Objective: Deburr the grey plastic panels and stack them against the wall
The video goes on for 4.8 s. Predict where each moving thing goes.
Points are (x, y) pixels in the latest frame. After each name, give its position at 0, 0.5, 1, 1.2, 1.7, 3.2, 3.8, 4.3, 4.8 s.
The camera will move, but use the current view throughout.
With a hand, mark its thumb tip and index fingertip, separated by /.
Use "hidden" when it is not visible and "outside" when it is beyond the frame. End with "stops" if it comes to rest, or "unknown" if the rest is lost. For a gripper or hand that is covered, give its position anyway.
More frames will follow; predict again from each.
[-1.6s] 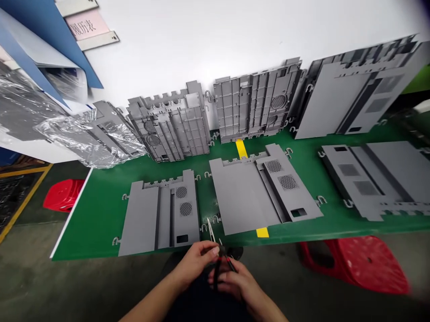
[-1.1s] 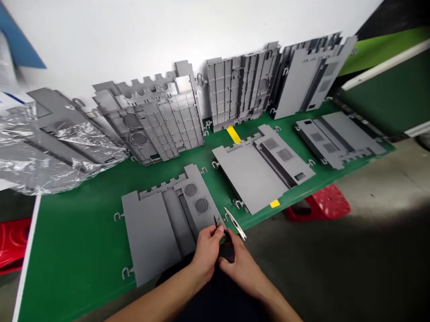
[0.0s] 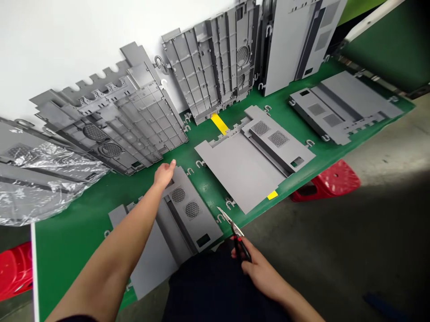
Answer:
grey plastic panel with two round vents: (166, 229) (160, 235) (125, 271) (130, 279) (124, 294) (126, 290) (117, 311) (111, 320) (116, 313)
black and red side cutters: (239, 245) (242, 248) (225, 263) (221, 265) (216, 274) (214, 271) (207, 265) (200, 264) (200, 259)
left hand: (176, 162)/(173, 168) (165, 167)/(165, 175) (125, 178)/(125, 185) (124, 179)/(127, 184) (111, 188)/(112, 191) (107, 189)/(108, 193) (90, 203)/(94, 207) (80, 211)/(84, 217) (78, 210)/(80, 216)
right hand: (245, 269)/(231, 240) (248, 267)/(235, 239) (245, 287)/(222, 254) (240, 287)/(218, 255) (236, 301)/(219, 266) (225, 285)/(220, 279) (215, 274)/(217, 270) (202, 269)/(210, 269) (224, 272)/(209, 266)

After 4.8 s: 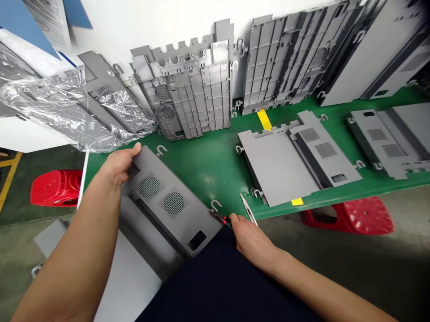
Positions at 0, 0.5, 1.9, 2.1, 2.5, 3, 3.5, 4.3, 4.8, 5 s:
grey plastic panel with two round vents: (138, 239) (139, 241) (139, 237) (139, 237) (139, 237) (138, 238) (144, 241) (126, 231) (127, 229) (126, 226)
black and red side cutters: (225, 221) (227, 224) (239, 214) (233, 219) (225, 227) (225, 230) (225, 211) (180, 181) stops
left hand: (144, 145)/(142, 151) (147, 148)/(147, 154) (150, 150)/(149, 155) unknown
right hand: (246, 237)/(232, 229) (226, 231)/(234, 233) (236, 218)/(234, 218) (237, 227)/(231, 221) (234, 237)/(229, 231) (233, 237)/(231, 235) (229, 220)/(224, 216) (193, 195)/(188, 191) stops

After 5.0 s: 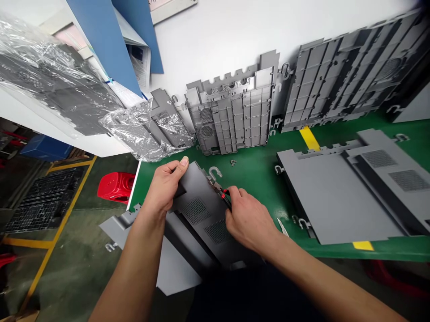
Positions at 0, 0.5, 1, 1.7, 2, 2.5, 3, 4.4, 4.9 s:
grey plastic panel with two round vents: (183, 233) (186, 230) (189, 226) (196, 223) (196, 224) (199, 225) (198, 227) (198, 197) (200, 202)
black and red side cutters: (223, 195) (223, 192) (224, 187) (238, 184) (238, 183) (243, 186) (242, 187) (319, 194) (272, 225)
left hand: (191, 159)/(184, 177) (193, 159)/(187, 176) (202, 154)/(196, 169) (228, 156)/(222, 166) (229, 156)/(223, 167) (231, 157)/(225, 167) (230, 160)/(225, 168) (131, 131)/(148, 142) unknown
right hand: (234, 210)/(230, 203) (233, 207)/(229, 202) (215, 196)/(229, 195) (231, 184)/(241, 193) (232, 185)/(241, 193) (246, 197)/(243, 192) (242, 192)/(243, 195) (297, 198)/(296, 199) (261, 231)/(264, 232)

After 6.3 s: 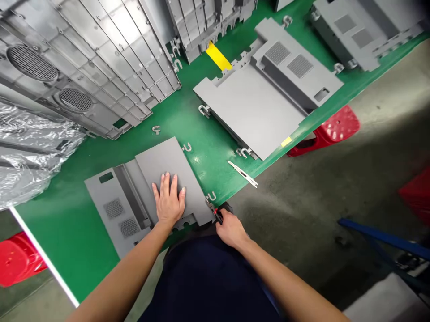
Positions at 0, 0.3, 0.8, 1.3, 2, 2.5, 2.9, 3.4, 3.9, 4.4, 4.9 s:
black and red side cutters: (216, 211) (213, 208) (213, 209) (214, 209) (213, 207) (226, 201) (210, 182) (190, 164) stops
right hand: (219, 223)/(218, 217) (217, 219)/(216, 213) (220, 220)/(217, 214) (221, 219)/(217, 214) (221, 217)/(219, 214) (229, 210)/(230, 208) (212, 194)/(212, 188) (191, 176)/(195, 170) (190, 173)/(191, 168) (182, 167)/(190, 169) (177, 159)/(192, 169)

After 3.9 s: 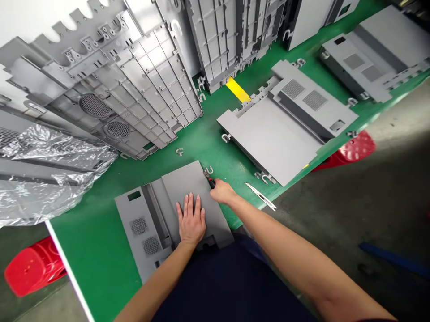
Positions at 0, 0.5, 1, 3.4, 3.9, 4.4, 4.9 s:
grey plastic panel with two round vents: (173, 217) (173, 217) (173, 217) (173, 217) (171, 221) (139, 269) outside
black and red side cutters: (211, 182) (211, 180) (212, 182) hidden (221, 178) (216, 186) (216, 186)
silver utility knife: (261, 197) (261, 197) (261, 197) (261, 197) (261, 197) (259, 199) (245, 215)
left hand: (202, 212)/(199, 197) (202, 211)/(199, 197) (202, 212)/(199, 197) (224, 170)/(222, 168) (185, 158)/(181, 171) (49, 183)/(62, 212) outside
right hand: (213, 194)/(213, 188) (206, 187)/(212, 189) (202, 180)/(213, 189) (204, 181)/(211, 182) (215, 179)/(221, 186) (246, 200)/(246, 191) unknown

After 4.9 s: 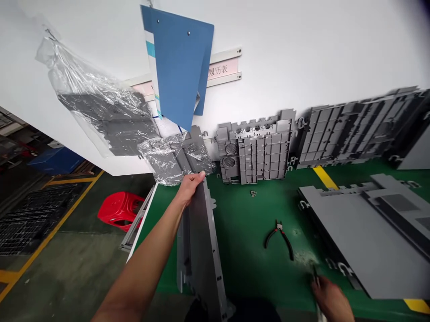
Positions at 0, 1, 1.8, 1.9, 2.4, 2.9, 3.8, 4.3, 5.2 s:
grey plastic panel with two round vents: (202, 250) (193, 252) (207, 242) stops
silver utility knife: (309, 280) (241, 257) (233, 269) (233, 269) (235, 271) (237, 273) (236, 271) (237, 278) (238, 275)
left hand: (204, 172)/(198, 186) (204, 161)/(202, 171) (209, 163)/(208, 170) (209, 163)/(208, 170) (211, 163)/(209, 170) (211, 162)/(209, 170) (213, 163)/(209, 170) stops

